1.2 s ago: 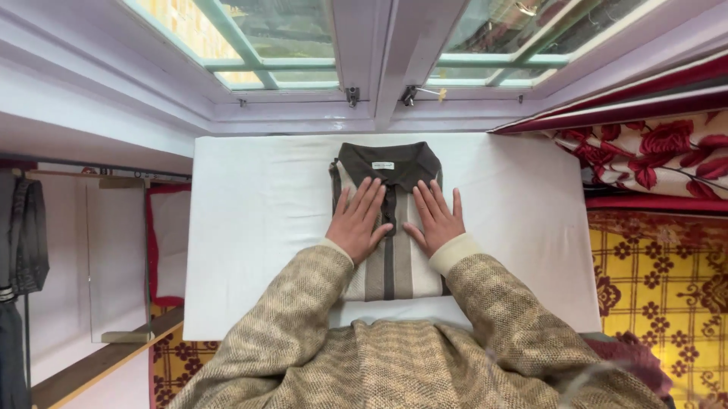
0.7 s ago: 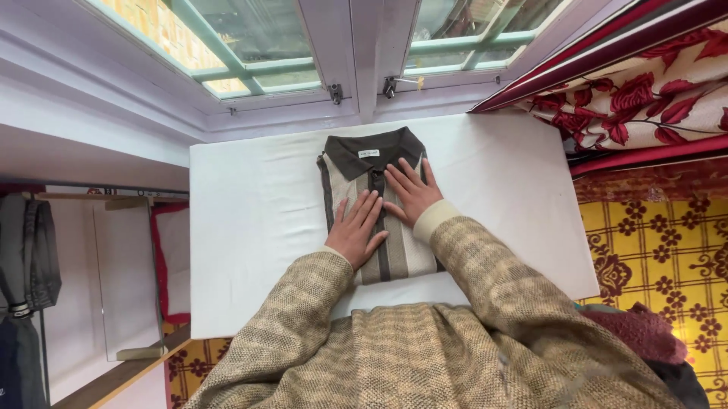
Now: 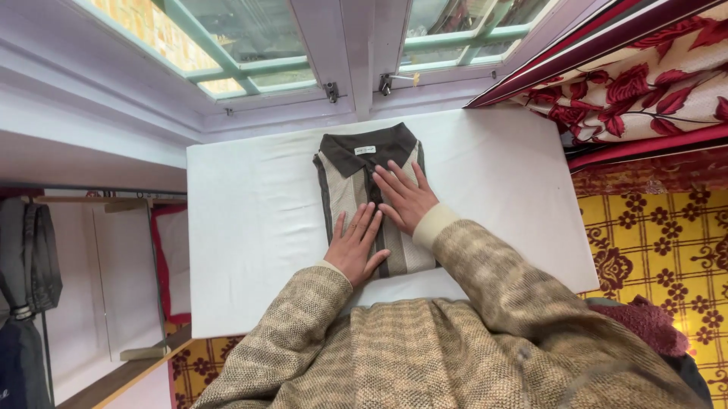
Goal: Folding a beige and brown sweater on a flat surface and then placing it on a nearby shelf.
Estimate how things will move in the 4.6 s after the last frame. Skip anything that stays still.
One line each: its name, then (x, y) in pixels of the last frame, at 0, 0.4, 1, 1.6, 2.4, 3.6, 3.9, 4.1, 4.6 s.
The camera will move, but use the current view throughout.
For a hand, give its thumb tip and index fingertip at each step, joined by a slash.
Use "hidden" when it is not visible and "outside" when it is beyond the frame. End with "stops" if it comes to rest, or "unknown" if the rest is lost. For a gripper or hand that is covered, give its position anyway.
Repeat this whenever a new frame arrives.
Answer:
left hand: (391, 252)/(382, 213) (377, 261)/(362, 225) (373, 252)/(362, 218) (362, 208)/(346, 183) (379, 191)/(381, 170) (346, 227)/(316, 211) (346, 265)/(327, 257) (357, 297)/(355, 300) (373, 272)/(375, 279)
right hand: (378, 207)/(372, 176) (399, 235)/(403, 198) (398, 239)/(405, 202) (404, 204)/(415, 175) (376, 283)/(366, 245) (406, 206)/(436, 177) (409, 220)/(424, 208) (407, 228)/(420, 212) (410, 237)/(418, 224)

